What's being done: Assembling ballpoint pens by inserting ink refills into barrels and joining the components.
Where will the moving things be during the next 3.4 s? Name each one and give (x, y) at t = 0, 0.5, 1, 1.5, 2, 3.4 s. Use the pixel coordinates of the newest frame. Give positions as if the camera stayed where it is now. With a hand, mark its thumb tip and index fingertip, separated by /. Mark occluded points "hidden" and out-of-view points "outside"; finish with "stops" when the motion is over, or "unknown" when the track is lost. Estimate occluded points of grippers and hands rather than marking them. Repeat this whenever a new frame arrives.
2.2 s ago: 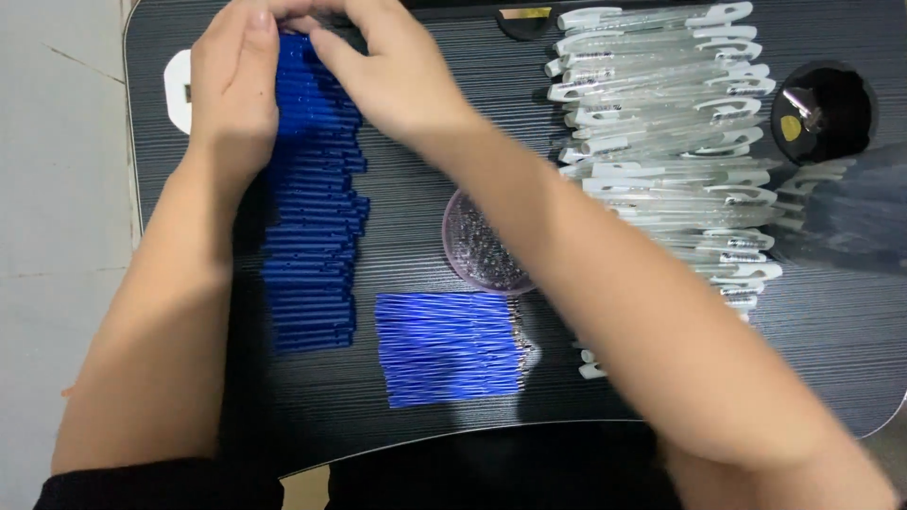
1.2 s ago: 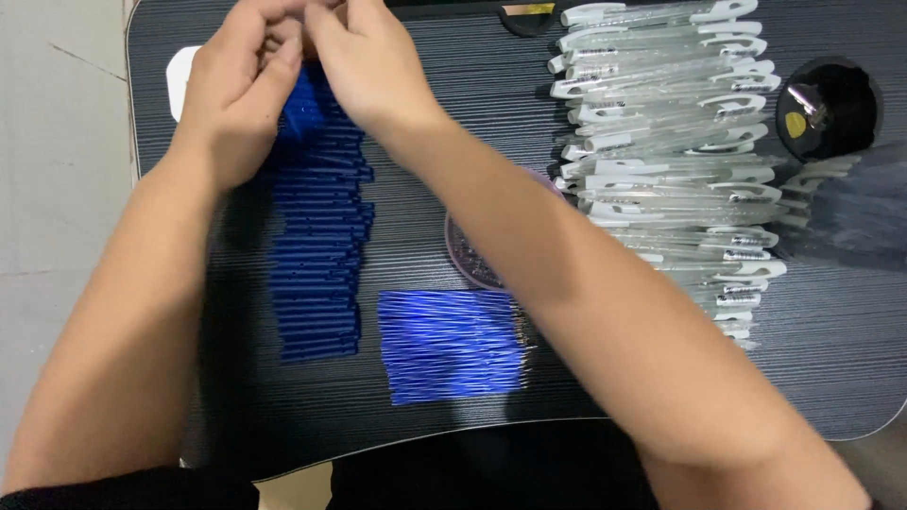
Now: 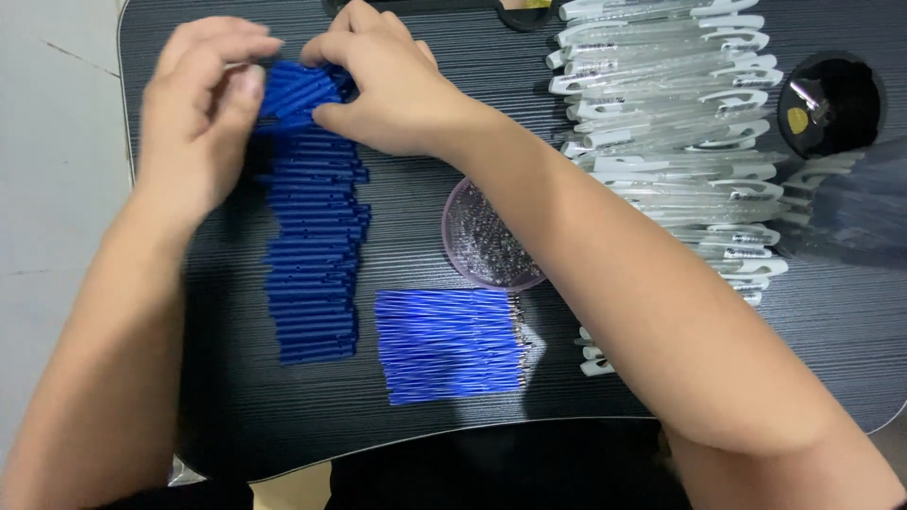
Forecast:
bunch of dark blue pen tubes: (300, 93) (295, 100) (297, 99) (301, 102) (305, 87) (427, 475)
left hand: (259, 81)/(278, 52) (268, 146)/(308, 69) (284, 132)/(307, 84) (302, 131)/(285, 100) (304, 125)/(299, 67) (383, 347)/(432, 337)
right hand: (314, 114)/(299, 65) (332, 137)/(312, 80) (338, 123)/(325, 91) (345, 113)/(332, 99) (349, 108)/(348, 95) (434, 425)/(422, 404)

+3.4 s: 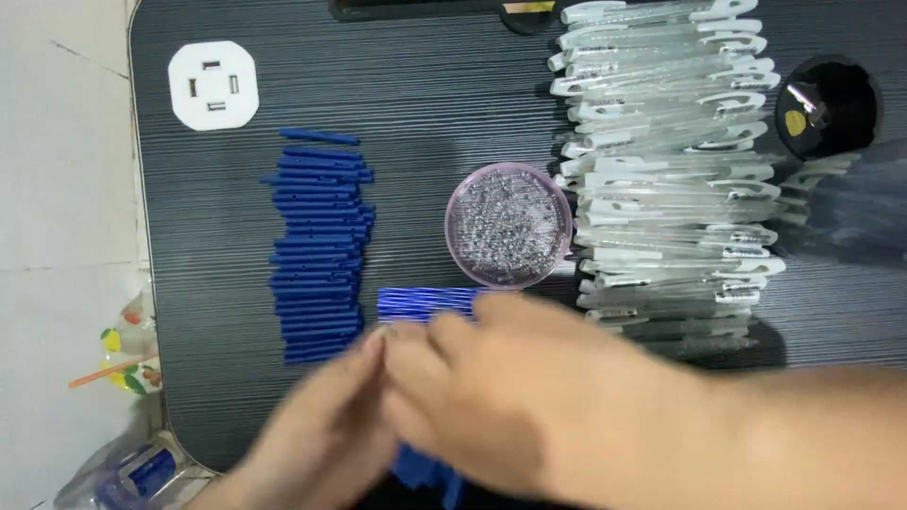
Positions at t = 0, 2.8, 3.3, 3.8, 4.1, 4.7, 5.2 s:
bunch of dark blue pen tubes: (425, 468) hidden hidden hidden (323, 264) (336, 159) (337, 147)
right hand: (433, 418)/(421, 398) (486, 497)/(435, 457) (487, 488)/(442, 456) outside/(440, 473) (493, 495)/(474, 453) (494, 448)/(489, 430) (498, 449)/(491, 423)

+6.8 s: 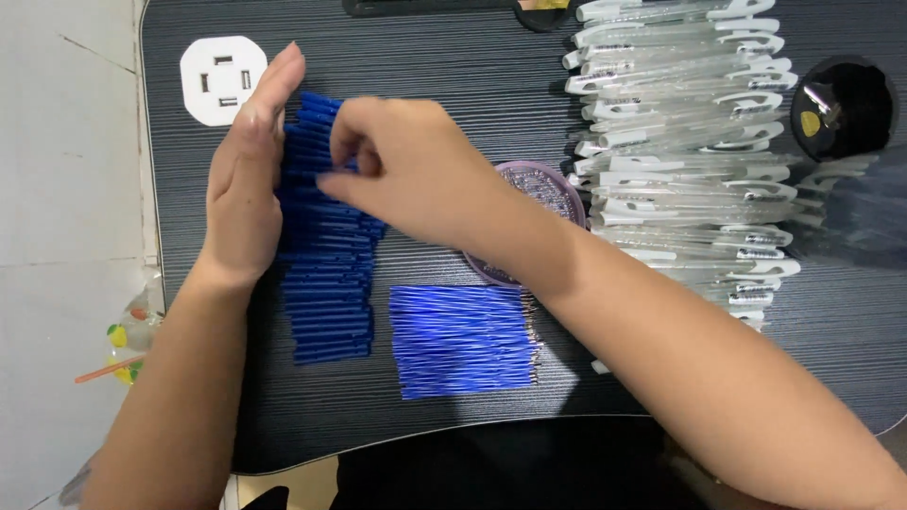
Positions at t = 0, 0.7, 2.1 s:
left hand: (247, 117)/(294, 67) (266, 123)/(301, 66) (242, 101)/(311, 66)
right hand: (324, 181)/(342, 169) (311, 101)/(308, 65) (412, 101)/(395, 78)

